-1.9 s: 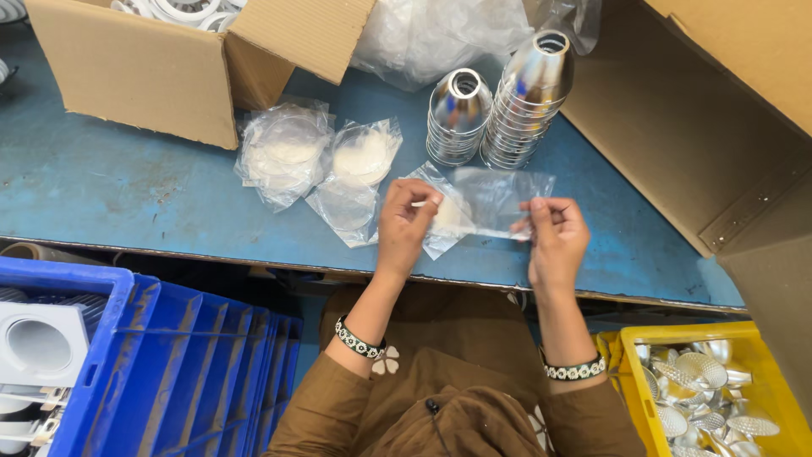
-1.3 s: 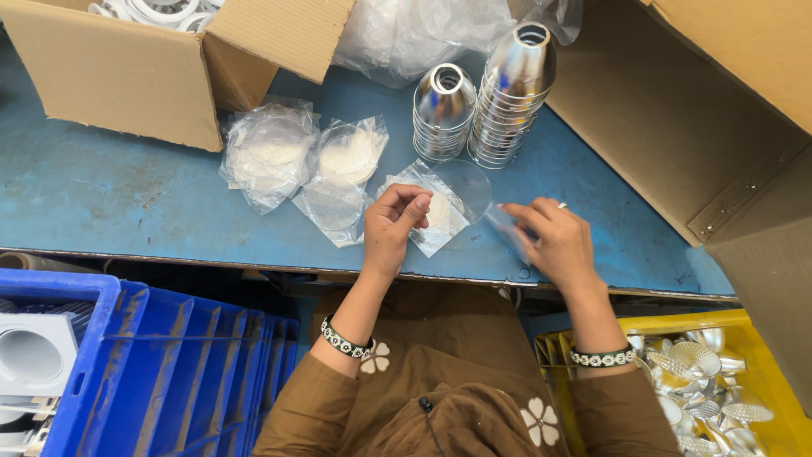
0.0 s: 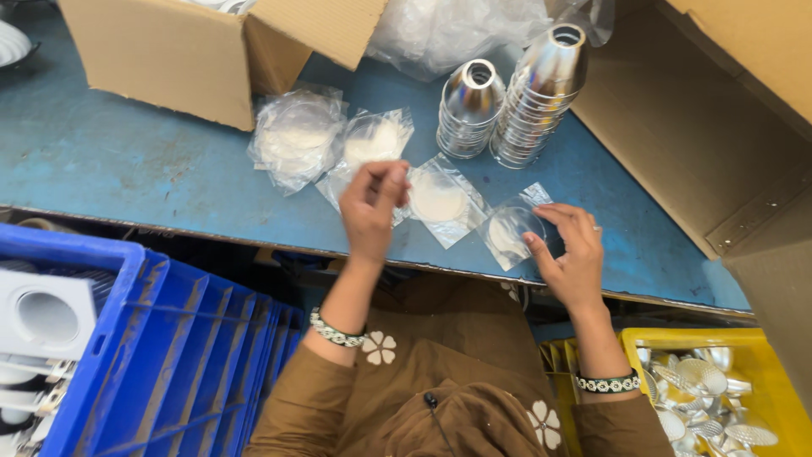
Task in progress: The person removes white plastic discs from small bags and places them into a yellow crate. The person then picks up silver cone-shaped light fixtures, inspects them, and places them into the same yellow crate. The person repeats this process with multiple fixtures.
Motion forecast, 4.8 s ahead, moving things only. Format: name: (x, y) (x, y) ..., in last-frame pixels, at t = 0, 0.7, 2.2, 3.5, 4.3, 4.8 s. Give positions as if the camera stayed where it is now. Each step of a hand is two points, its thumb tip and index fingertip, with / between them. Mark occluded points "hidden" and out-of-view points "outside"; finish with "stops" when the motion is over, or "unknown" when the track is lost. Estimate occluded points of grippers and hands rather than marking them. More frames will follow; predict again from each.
clear plastic bag: (441, 199) (450, 190) (546, 205) (607, 202) (600, 265) (554, 261)
clear plastic bag: hidden hidden (444, 170) (444, 170) (444, 170) (422, 194)
clear plastic disc: (438, 198) (446, 187) (527, 215) (513, 200) (524, 224) (524, 224)
clear plastic disc: hidden hidden (439, 171) (439, 171) (439, 171) (466, 190)
left hand: (402, 172)/(407, 166) (447, 202)/(443, 140) (478, 213)/(474, 194) (484, 215)/(483, 213) (442, 207)/(418, 148) (439, 184)/(432, 152)
right hand: (524, 235)/(537, 213) (504, 265)/(525, 219) (555, 215)/(582, 203) (632, 220)/(638, 211) (607, 239)/(601, 250) (538, 237)/(548, 236)

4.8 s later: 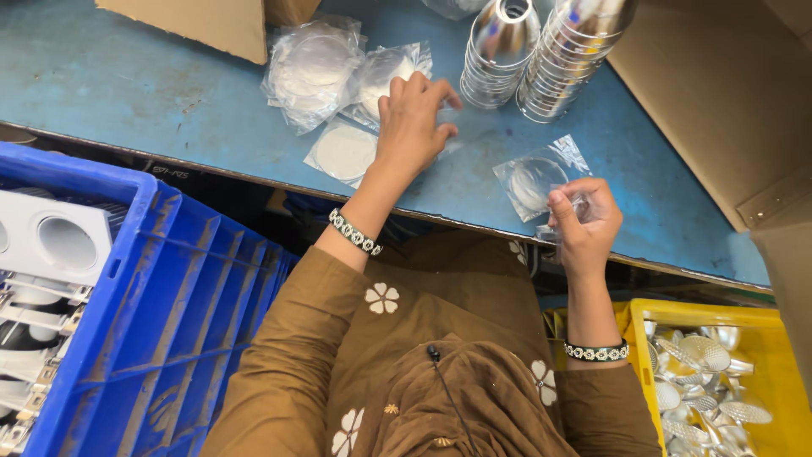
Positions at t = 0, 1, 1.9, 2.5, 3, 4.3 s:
clear plastic bag: (568, 216) (575, 217) (573, 219) (640, 285) (509, 278) (516, 316)
clear plastic bag: (438, 137) (540, 187) (549, 191) hidden hidden hidden
clear plastic bag: (343, 151) (343, 151) (343, 151) (343, 151) (381, 164) (482, 268)
clear plastic disc: (485, 138) (535, 181) stops
clear plastic disc: (344, 151) (344, 151) (344, 151) (344, 151) (376, 164) (479, 270)
left hand: (455, 133)/(451, 97) (489, 191)/(483, 172) (507, 192)/(508, 184) (520, 158)/(503, 146) (383, 215)/(362, 161) (442, 252)/(444, 250)
right hand: (554, 193)/(564, 192) (580, 191)/(571, 200) (576, 190)/(570, 191) (668, 236)/(673, 248) (494, 235)/(498, 226) (507, 285)/(512, 276)

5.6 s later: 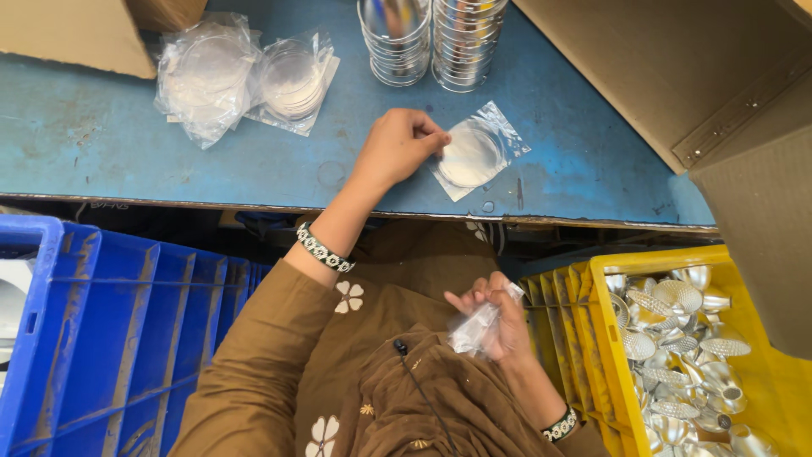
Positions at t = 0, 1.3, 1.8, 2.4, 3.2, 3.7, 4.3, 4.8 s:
clear plastic bag: (480, 325) (459, 316) (459, 315) (458, 312) (457, 315) (457, 315) (462, 303) (481, 298)
clear plastic bag: (292, 79) (292, 79) (292, 79) (292, 79) (270, 60) (224, 59) (418, 261) (433, 274)
clear plastic disc: (291, 76) (291, 76) (291, 76) (291, 76) (269, 61) (226, 59) (415, 264) (435, 274)
left hand: (444, 138)/(437, 140) (225, 109)/(165, 66) (256, 87)/(185, 41) (249, 105)/(256, 76) (241, 77)/(232, 78) (188, 34)/(187, 36) (371, 244)/(375, 245) (394, 267)/(395, 261)
right hand: (484, 291)/(493, 296) (450, 283)/(446, 280) (450, 283)/(445, 280) (449, 283)/(444, 279) (447, 284)/(443, 281) (448, 285)/(444, 282) (445, 273)/(442, 258) (467, 266)/(467, 265)

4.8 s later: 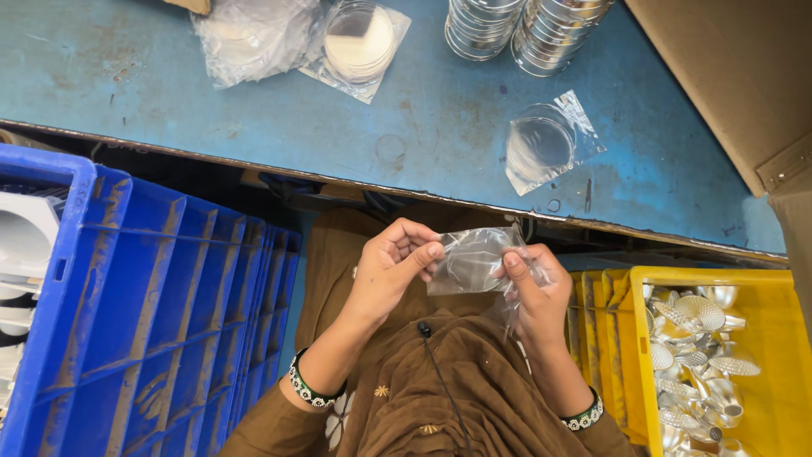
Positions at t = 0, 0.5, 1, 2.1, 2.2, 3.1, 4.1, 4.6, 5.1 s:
clear plastic bag: (520, 292) (508, 311) (529, 305) (563, 264) (547, 260) (592, 172) hidden hidden hidden
clear plastic bag: (473, 260) (479, 268) (499, 258) hidden hidden hidden hidden hidden hidden
clear plastic disc: (475, 260) (477, 268) (466, 252) (532, 133) stops
left hand: (435, 248)/(436, 241) (440, 250)/(428, 243) (438, 254)/(436, 252) (543, 354)/(598, 280) (534, 340)/(587, 280) (569, 186)/(603, 168) outside outside outside
right hand: (511, 256)/(509, 254) (516, 261)/(509, 262) (544, 256)/(541, 263) (567, 248)/(575, 228) (568, 234)/(560, 215) (752, 207)/(632, 103) (642, 125)/(647, 111) (635, 123)/(637, 113) (653, 126)/(652, 119)

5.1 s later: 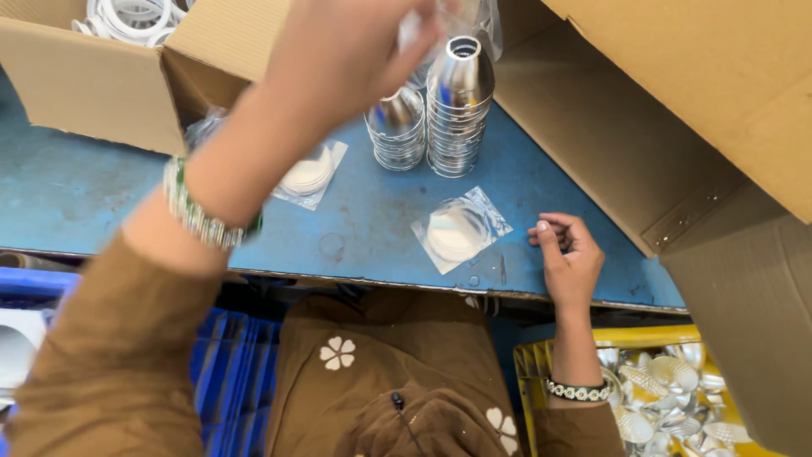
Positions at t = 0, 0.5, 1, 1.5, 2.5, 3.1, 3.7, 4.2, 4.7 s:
clear plastic bag: (461, 230) (480, 234) (469, 232) (393, 220) (381, 223) stops
clear plastic disc: (457, 231) (432, 230) (408, 229) (383, 227) (389, 308) (422, 373) (431, 371) (426, 374) (444, 375)
silver cone reflector: (461, 70) (461, 70) (461, 70) (461, 70) (473, 290) (441, 371) stops
left hand: (423, 33)/(416, 19) (454, 291)/(495, 222) (443, 279)/(480, 238) (370, 268)/(396, 222) (382, 347)/(383, 270) (425, 421)/(421, 344) (431, 419)/(428, 343) (434, 416)/(426, 342) (441, 400)/(436, 343)
right hand: (542, 222)/(542, 216) (536, 235)/(536, 231) (479, 268)/(481, 249) (412, 217)/(417, 196) (479, 313)/(500, 309) (444, 406)/(453, 385) (451, 405)/(458, 385) (451, 407)/(460, 385) (438, 373)/(451, 333)

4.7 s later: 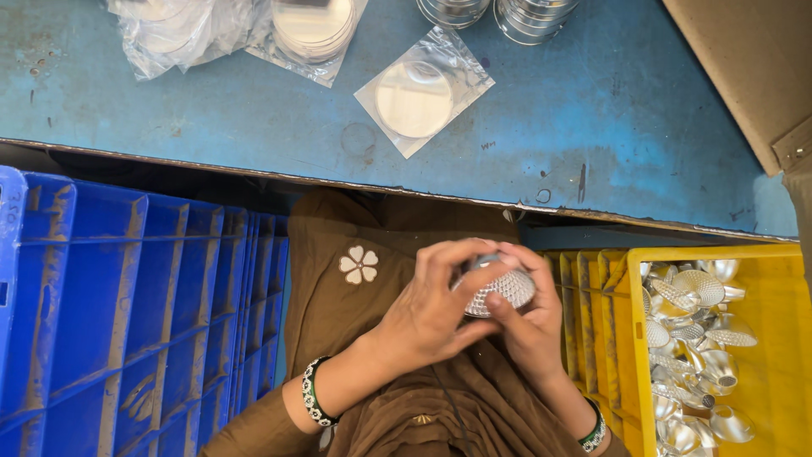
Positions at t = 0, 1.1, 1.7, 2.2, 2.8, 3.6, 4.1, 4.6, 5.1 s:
clear plastic disc: hidden hidden hidden hidden hidden (403, 87) (393, 85) (453, 229) (485, 266)
clear plastic disc: (497, 293) (491, 286) (489, 309) (525, 307) hidden hidden hidden hidden hidden
silver cone reflector: (495, 286) (489, 269) (488, 294) (524, 300) hidden hidden hidden hidden hidden
silver cone reflector: outside outside outside outside outside outside outside (521, 239) (591, 253)
left hand: (495, 323)/(505, 264) (482, 296)/(478, 255) (487, 312)/(494, 280) (498, 312)/(496, 253) (398, 168)/(400, 150) (419, 113)/(398, 35) (348, 93)/(384, 21) (455, 264)/(458, 169) (444, 282)/(448, 242)
right hand: (488, 290)/(504, 244) (534, 278)/(531, 262) (499, 312)/(507, 294) (544, 291)/(547, 277) (668, 357)/(682, 351) (615, 59)/(647, 24) outside (556, 264)/(548, 238) (632, 306)/(577, 271)

